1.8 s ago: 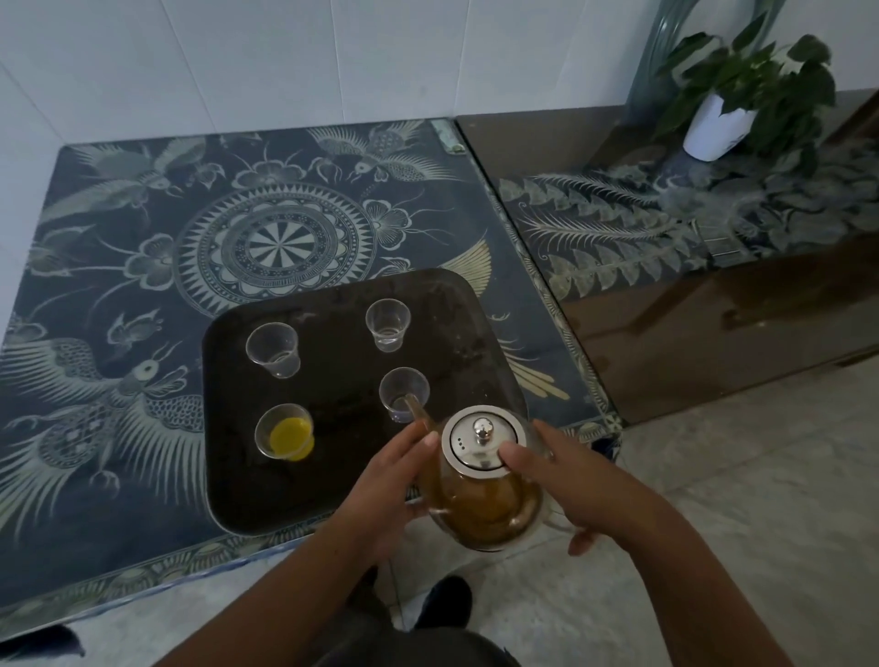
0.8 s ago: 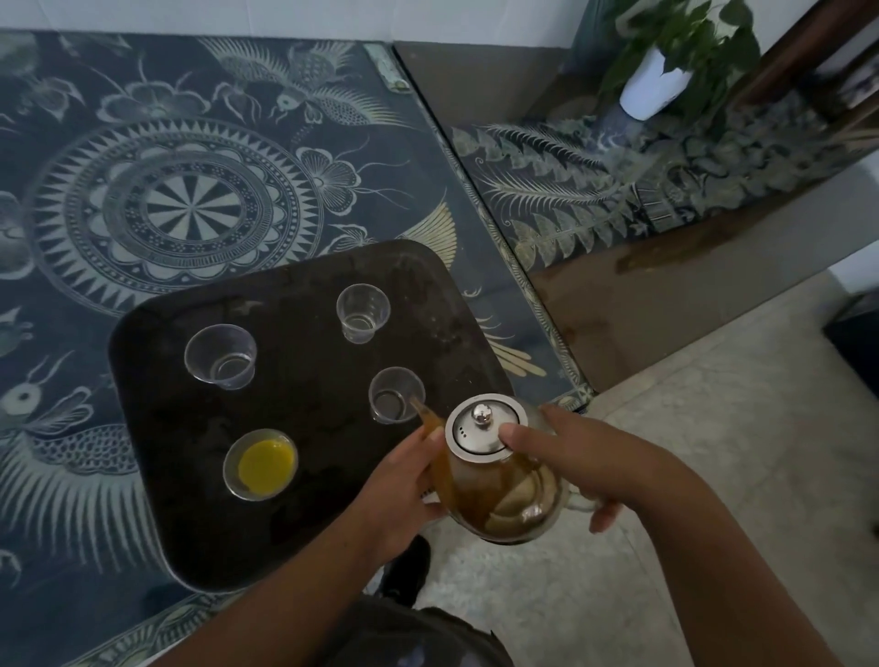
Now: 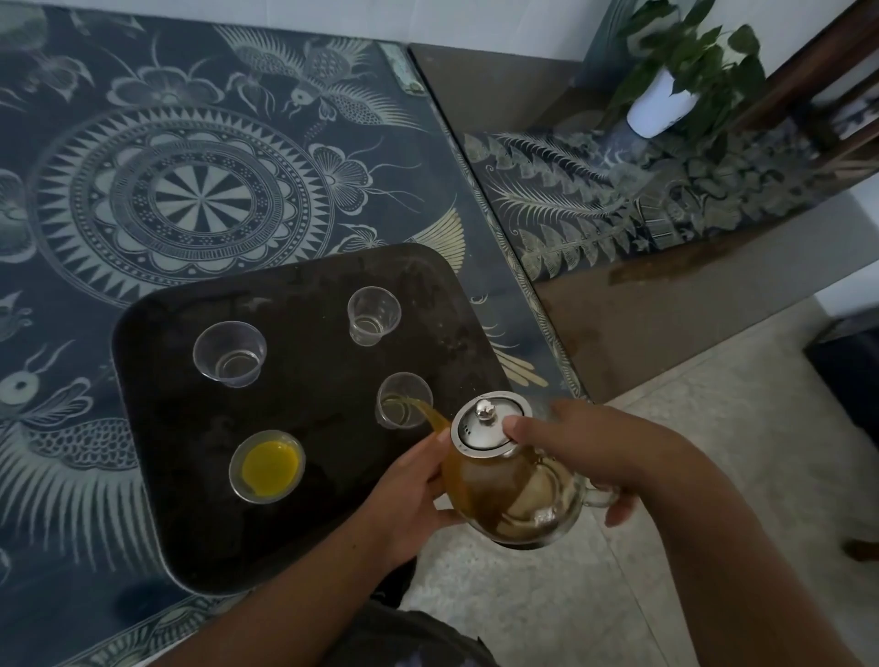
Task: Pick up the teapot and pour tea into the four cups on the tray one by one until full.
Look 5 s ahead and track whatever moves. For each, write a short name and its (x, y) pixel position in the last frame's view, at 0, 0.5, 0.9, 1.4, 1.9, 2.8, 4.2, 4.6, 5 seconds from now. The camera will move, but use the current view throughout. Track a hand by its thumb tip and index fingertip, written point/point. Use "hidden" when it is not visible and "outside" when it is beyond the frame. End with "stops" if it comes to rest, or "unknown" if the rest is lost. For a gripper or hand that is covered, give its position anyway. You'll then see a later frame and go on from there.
glass teapot with metal lid: (508, 476) (507, 474) (515, 476) (513, 472) (516, 474) (516, 476) (556, 343) (518, 330) (490, 320)
left hand: (457, 428)/(484, 428) (457, 424)/(482, 423) (462, 427)/(488, 426) (457, 424)/(483, 425) (463, 427)/(489, 427) (461, 419)/(484, 419) (496, 317)/(502, 308) (457, 312)/(458, 307) (432, 304)/(437, 304)
right hand: (495, 417)/(529, 418) (491, 412)/(527, 409) (501, 415)/(534, 408) (495, 408)/(531, 400) (500, 411)/(536, 406) (528, 417)/(546, 414) (583, 294)/(557, 293) (543, 272)/(520, 265) (494, 264)/(500, 256)

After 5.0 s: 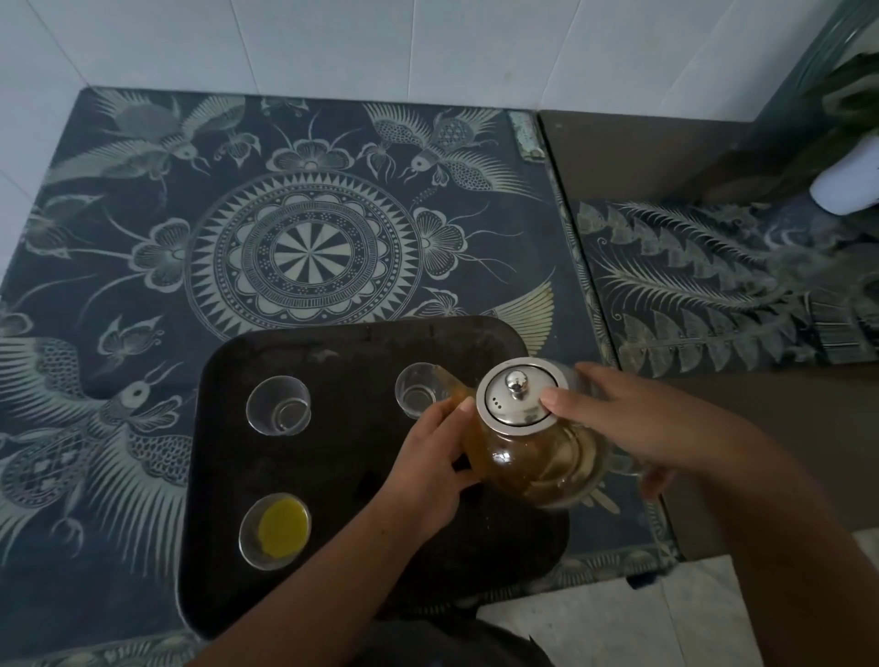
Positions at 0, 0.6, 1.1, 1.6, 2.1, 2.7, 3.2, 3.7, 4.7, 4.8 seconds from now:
left hand: (472, 403)/(484, 399) (480, 400)/(496, 403) (476, 402)/(501, 405) (473, 402)/(503, 398) (474, 405)/(502, 395) (477, 404)/(508, 397) (479, 409)/(511, 404) (479, 415)/(509, 409) (468, 400)/(477, 389) (467, 405)/(477, 392)
right hand: (535, 386)/(564, 363) (512, 366)/(548, 380) (509, 363)/(559, 354) (494, 356)/(547, 352) (496, 362)/(560, 356) (498, 364)/(566, 358) (504, 363)/(568, 362) (496, 365)/(558, 371) (537, 372)/(545, 376) (546, 379)/(549, 372)

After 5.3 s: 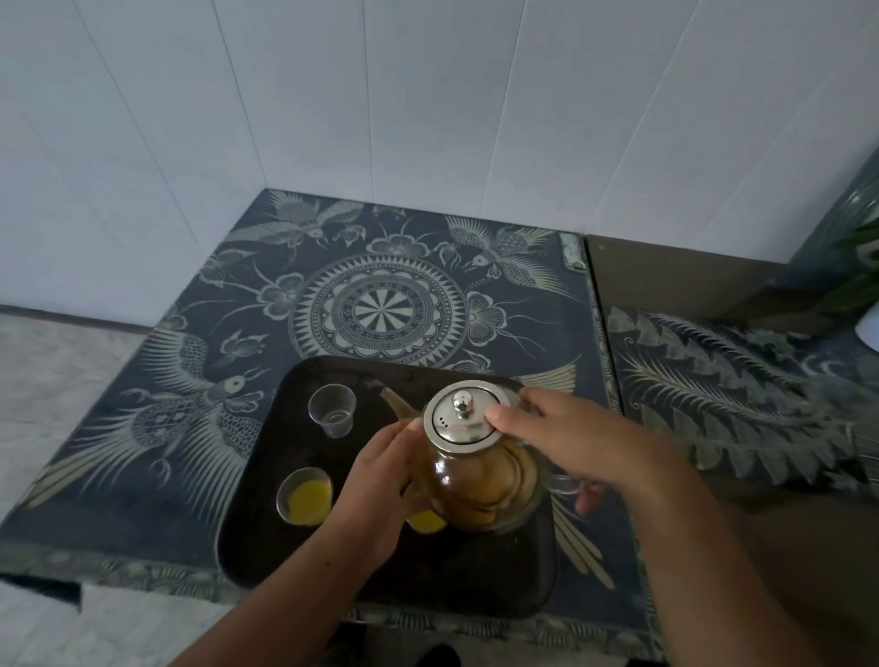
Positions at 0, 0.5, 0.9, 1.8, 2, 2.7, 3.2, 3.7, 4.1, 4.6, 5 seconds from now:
glass teapot with metal lid: (475, 462) (399, 436) (369, 438) (369, 439) (364, 438) (358, 431) (354, 431) (363, 436) (358, 431) (360, 432) (365, 434)
left hand: (423, 422)/(435, 422) (357, 397)/(379, 400) (345, 406)/(365, 407) (349, 414)/(373, 425) (344, 412)/(368, 421) (337, 404)/(361, 412) (335, 407)/(361, 416) (341, 409)/(363, 415) (340, 408)/(359, 410) (343, 411)/(358, 411) (343, 405)/(366, 412)
right hand: (482, 402)/(504, 397) (394, 375)/(448, 365) (360, 376)/(402, 390) (362, 372)/(393, 402) (358, 370)/(397, 403) (345, 362)/(403, 399) (327, 354)/(399, 399) (348, 364)/(409, 395) (328, 352)/(402, 400) (334, 357)/(409, 403) (338, 357)/(407, 401)

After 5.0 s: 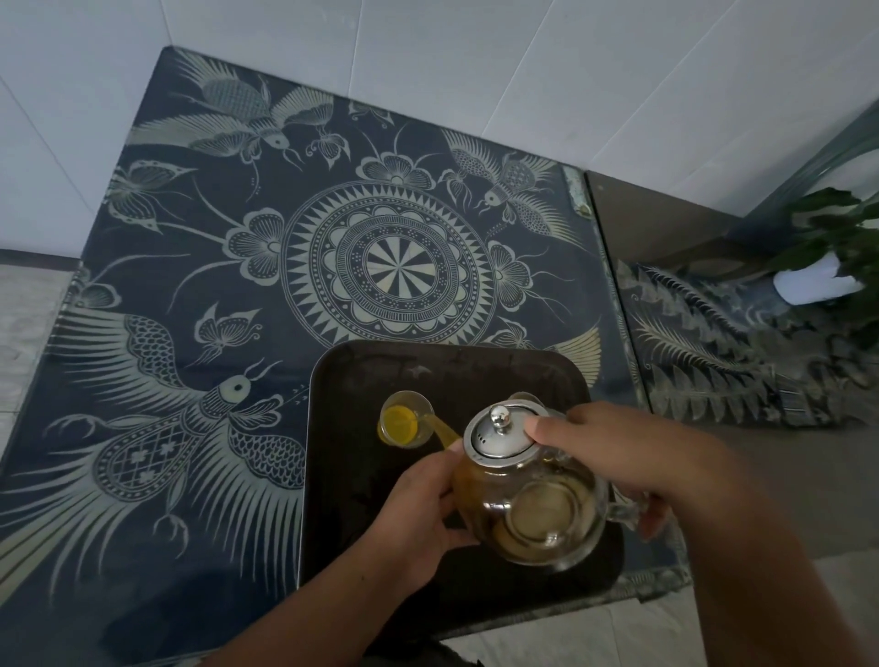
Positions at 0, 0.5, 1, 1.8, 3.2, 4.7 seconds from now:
glass teapot with metal lid: (526, 490) (541, 481) (543, 495) (255, 458) (199, 475) (214, 487)
left hand: (464, 441)/(495, 447) (479, 431)/(492, 435) (472, 443)/(475, 433) (188, 404)/(208, 377) (216, 407)/(245, 393) (218, 435)/(212, 406)
right hand: (514, 413)/(545, 432) (567, 421)/(558, 424) (594, 446)/(558, 437) (280, 431)/(337, 369) (204, 491)/(267, 480) (307, 536)/(332, 488)

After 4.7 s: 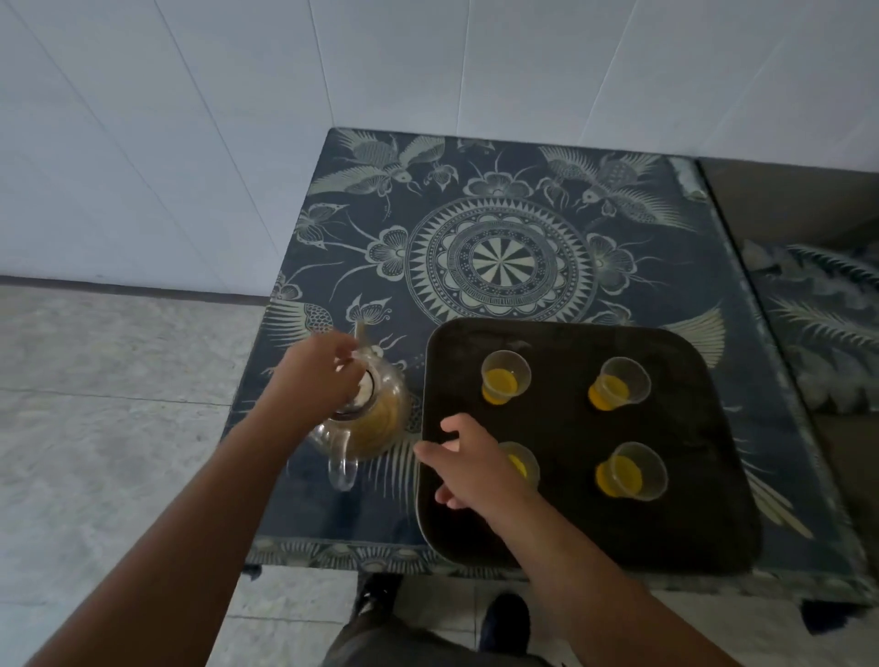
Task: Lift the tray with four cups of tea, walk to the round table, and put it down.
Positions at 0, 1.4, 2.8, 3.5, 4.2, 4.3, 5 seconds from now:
black tray with four plastic cups: (580, 437) (580, 437) (573, 439) (574, 437) (605, 410) (612, 408) (649, 429)
left hand: (361, 360)/(357, 344) (505, 421)/(483, 407) (434, 402)/(424, 409) (432, 404)/(422, 384) (428, 366)/(427, 341) (426, 362)/(428, 337) (437, 375)/(440, 338)
right hand: (420, 436)/(440, 415) (669, 429)/(677, 406) (710, 428)/(716, 421) (715, 426)/(726, 398) (781, 392)/(793, 351) (795, 390)/(806, 346) (867, 413)/outside

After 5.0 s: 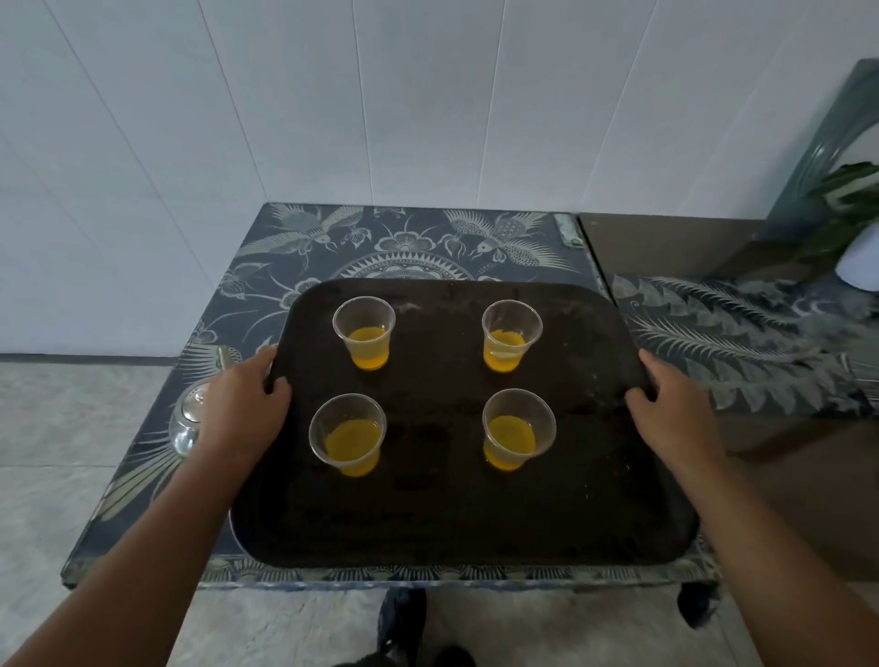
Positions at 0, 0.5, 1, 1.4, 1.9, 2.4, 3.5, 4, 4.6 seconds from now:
black tray with four plastic cups: (460, 413) (440, 434) (269, 498) outside outside hidden hidden hidden hidden
left hand: (278, 376)/(287, 348) (245, 420)/(233, 375) outside outside unknown
right hand: (634, 388)/(645, 348) (613, 388)/(625, 342) (447, 377)/(453, 329) (196, 458)/(191, 418) outside unknown

